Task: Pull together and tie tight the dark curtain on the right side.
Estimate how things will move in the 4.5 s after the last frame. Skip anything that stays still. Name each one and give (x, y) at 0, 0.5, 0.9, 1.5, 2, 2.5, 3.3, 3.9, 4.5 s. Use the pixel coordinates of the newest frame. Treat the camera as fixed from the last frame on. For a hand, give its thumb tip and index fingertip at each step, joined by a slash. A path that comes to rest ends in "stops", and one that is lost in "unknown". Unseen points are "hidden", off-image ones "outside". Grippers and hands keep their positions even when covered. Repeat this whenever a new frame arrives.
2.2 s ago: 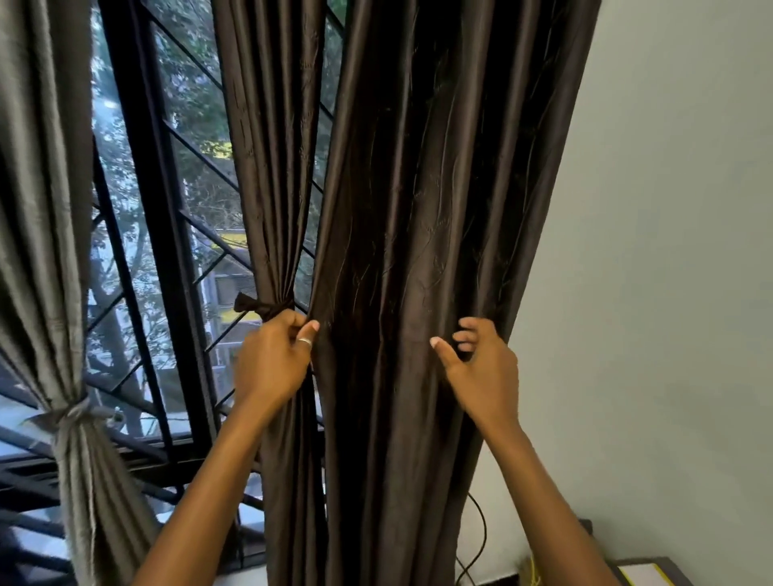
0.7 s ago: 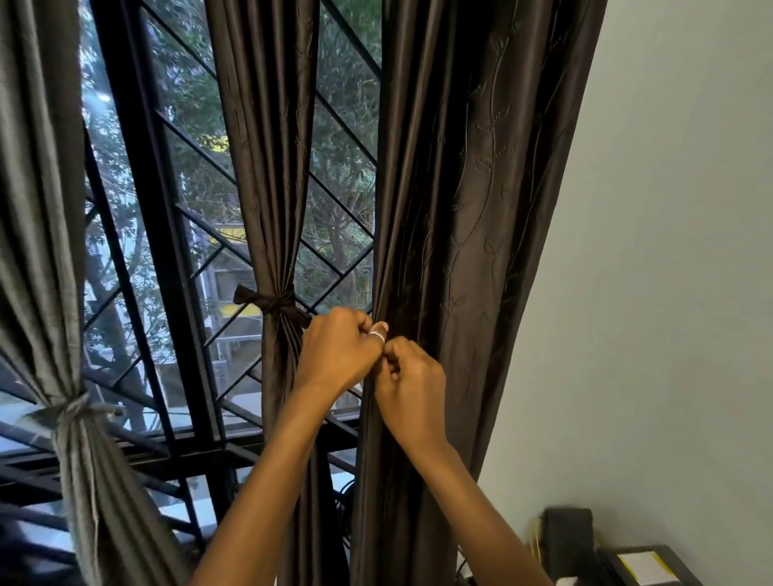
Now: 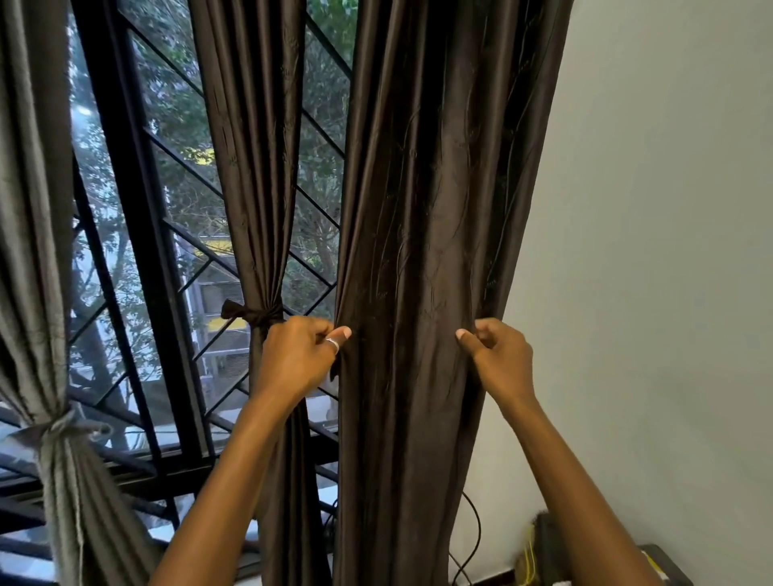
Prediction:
dark brown embroidered curtain: (417, 278) (420, 282) (435, 285) (442, 287) (433, 281) (434, 277) (430, 288) (428, 283) (431, 278)
left hand: (347, 325)/(325, 354) (351, 328)/(331, 359) (387, 333)/(371, 368) (405, 325)/(369, 357) (373, 325)/(341, 353) (341, 317)/(309, 347) (414, 333)/(393, 364) (438, 332)/(387, 345) (431, 331)/(418, 328)
right hand: (460, 329)/(470, 335) (458, 342)/(458, 347) (392, 350)/(388, 349) (379, 368)/(374, 366) (441, 336)/(453, 316) (520, 320)/(522, 331) (418, 348)/(412, 365) (381, 382)/(392, 362) (408, 356)/(408, 352)

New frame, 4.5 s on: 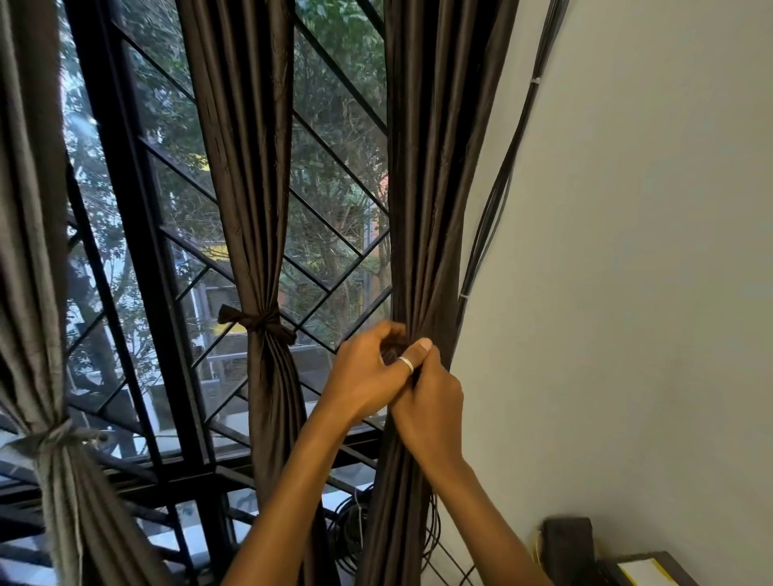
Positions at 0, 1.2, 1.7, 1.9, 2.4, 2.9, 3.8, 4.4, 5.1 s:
dark brown embroidered curtain: (425, 284) (431, 279) (430, 277) (425, 281) (425, 287) (424, 288) (431, 285) (428, 290) (433, 298)
dark brown fabric tieback: hidden hidden hidden hidden hidden (368, 413) (460, 429) (471, 423) (451, 394)
left hand: (425, 338)/(413, 334) (429, 339)/(434, 332) (429, 346)/(436, 342) (427, 347)/(436, 341) (420, 349)/(417, 330) (378, 387)/(381, 367) (410, 353)/(428, 363) (419, 388)/(413, 356) (422, 393)/(431, 381)
right hand: (403, 364)/(403, 359) (432, 355)/(447, 346) (435, 366)/(427, 345) (435, 365)/(423, 359) (436, 362)/(419, 367) (444, 361)/(427, 365) (431, 366)/(423, 339) (427, 365)/(438, 401) (447, 366)/(454, 370)

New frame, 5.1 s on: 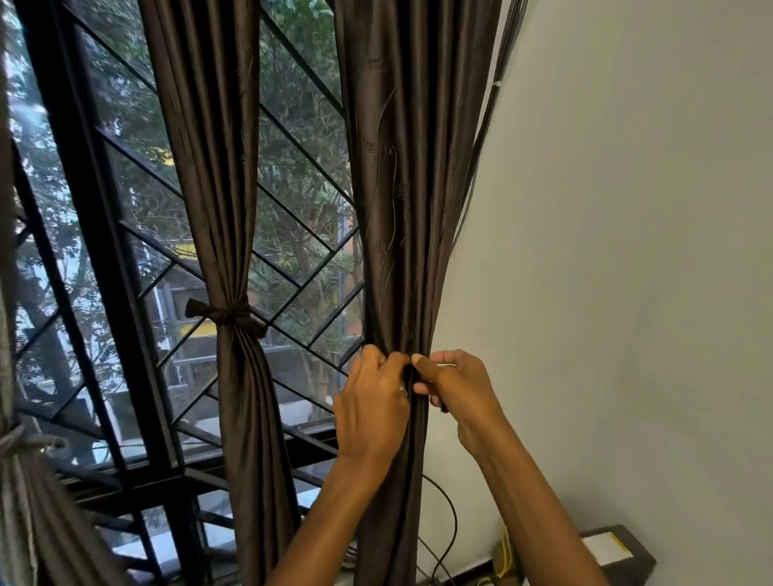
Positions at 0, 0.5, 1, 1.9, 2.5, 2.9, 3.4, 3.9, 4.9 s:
dark brown fabric tieback: (420, 382) (420, 379) (398, 375) (392, 377) (388, 367) (392, 365) (400, 363) (399, 373) (396, 369)
left hand: (392, 381)/(401, 369) (395, 375)/(404, 360) (414, 382)/(409, 366) (383, 343)/(382, 361) (377, 365)/(382, 374) (386, 378)/(376, 377) (383, 379)/(377, 393) (390, 373)/(378, 373) (391, 362)/(374, 367)
right hand: (416, 354)/(423, 359) (429, 367)/(416, 361) (416, 370)/(406, 360) (406, 402)/(397, 387) (402, 350)/(391, 349) (389, 339)/(382, 335) (388, 343)/(392, 339) (410, 321)/(396, 334) (410, 380)/(407, 374)

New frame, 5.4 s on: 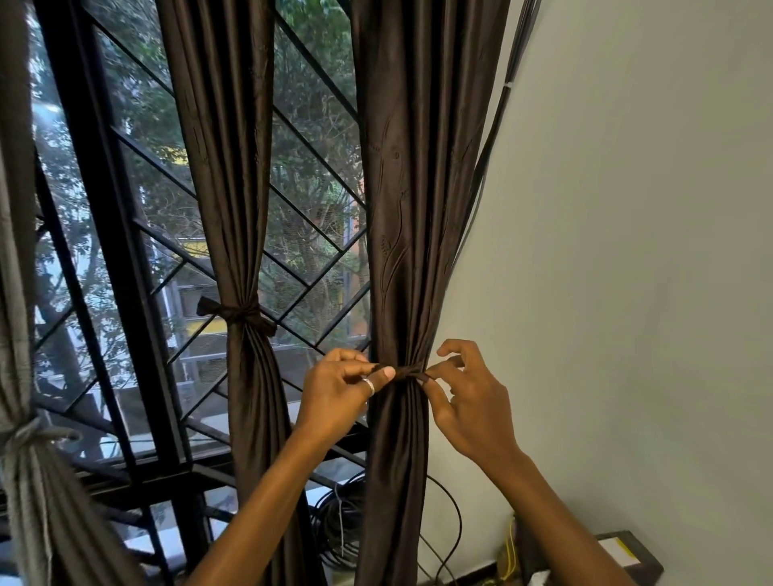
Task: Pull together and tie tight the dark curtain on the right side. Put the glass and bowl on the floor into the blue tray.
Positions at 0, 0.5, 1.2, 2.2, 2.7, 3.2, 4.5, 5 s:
dark brown embroidered curtain: (406, 290) (403, 292) outside stops
dark brown fabric tieback: (407, 372) (400, 370) (382, 340) (382, 340) hidden hidden hidden hidden
left hand: (388, 371)/(386, 371) (371, 367)/(367, 370) (370, 418)/(362, 403) outside outside outside outside outside
right hand: (423, 380)/(427, 378) (437, 380)/(442, 377) (430, 397)/(434, 393) outside outside outside outside outside

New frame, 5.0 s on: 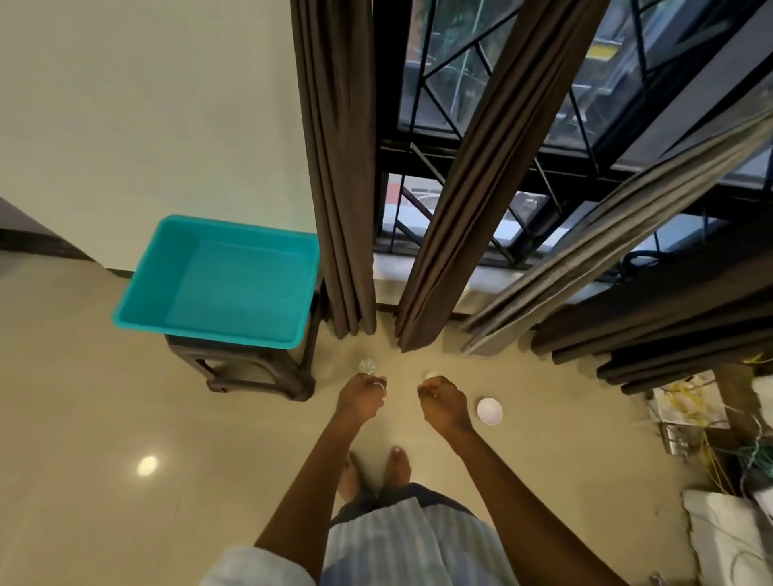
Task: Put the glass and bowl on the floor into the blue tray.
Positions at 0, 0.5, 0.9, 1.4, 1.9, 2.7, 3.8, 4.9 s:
clear fluted glass: (367, 366) (367, 366) (367, 366) (367, 366) (367, 366) (369, 368) (353, 365) (198, 332)
left hand: (378, 388)/(384, 384) (368, 379)/(370, 382) (346, 362)/(343, 368) (347, 378)/(339, 384) (352, 376)/(355, 374) (367, 368)/(364, 365) (340, 365)/(340, 356) (165, 325)/(173, 322)
right hand: (420, 391)/(421, 392) (402, 377)/(406, 376) (373, 369)/(379, 369) (367, 381)/(372, 382) (376, 378)/(377, 377) (374, 370)/(374, 367) (370, 365)/(373, 360) (194, 332)/(205, 331)

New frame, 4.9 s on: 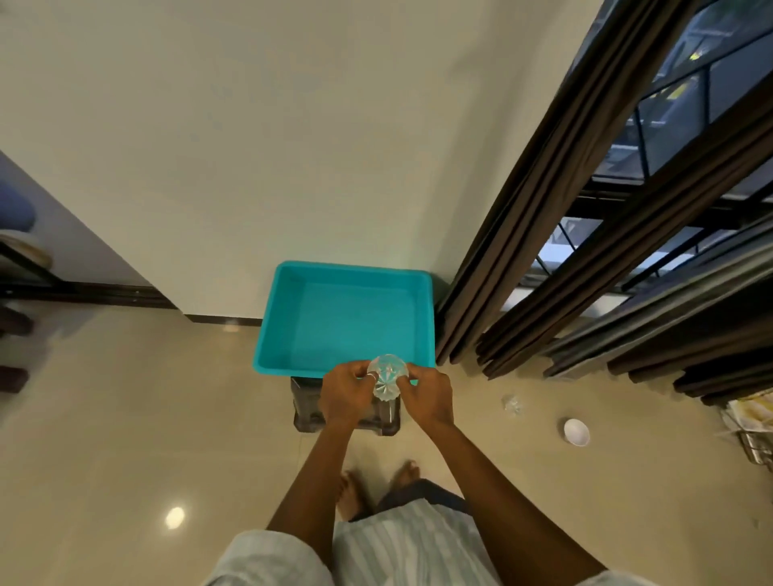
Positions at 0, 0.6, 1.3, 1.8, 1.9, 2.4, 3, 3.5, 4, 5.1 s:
clear fluted glass: (386, 375) (371, 335) (313, 299) (307, 290) stops
left hand: (373, 369)/(373, 367) (359, 327)/(352, 320) (302, 301)/(309, 295) (297, 291)/(300, 281) (297, 294)/(298, 285) (293, 296)/(286, 295) (365, 328)/(365, 322) (487, 402)/(486, 393) (565, 397)/(562, 394) unknown
right hand: (399, 374)/(400, 373) (378, 336)/(382, 333) (321, 308)/(318, 302) (309, 294)/(310, 288) (309, 296)/(309, 289) (318, 298)/(327, 290) (383, 325)/(389, 323) (518, 417)/(518, 417) (593, 420)/(586, 421) (679, 421)/(670, 418)

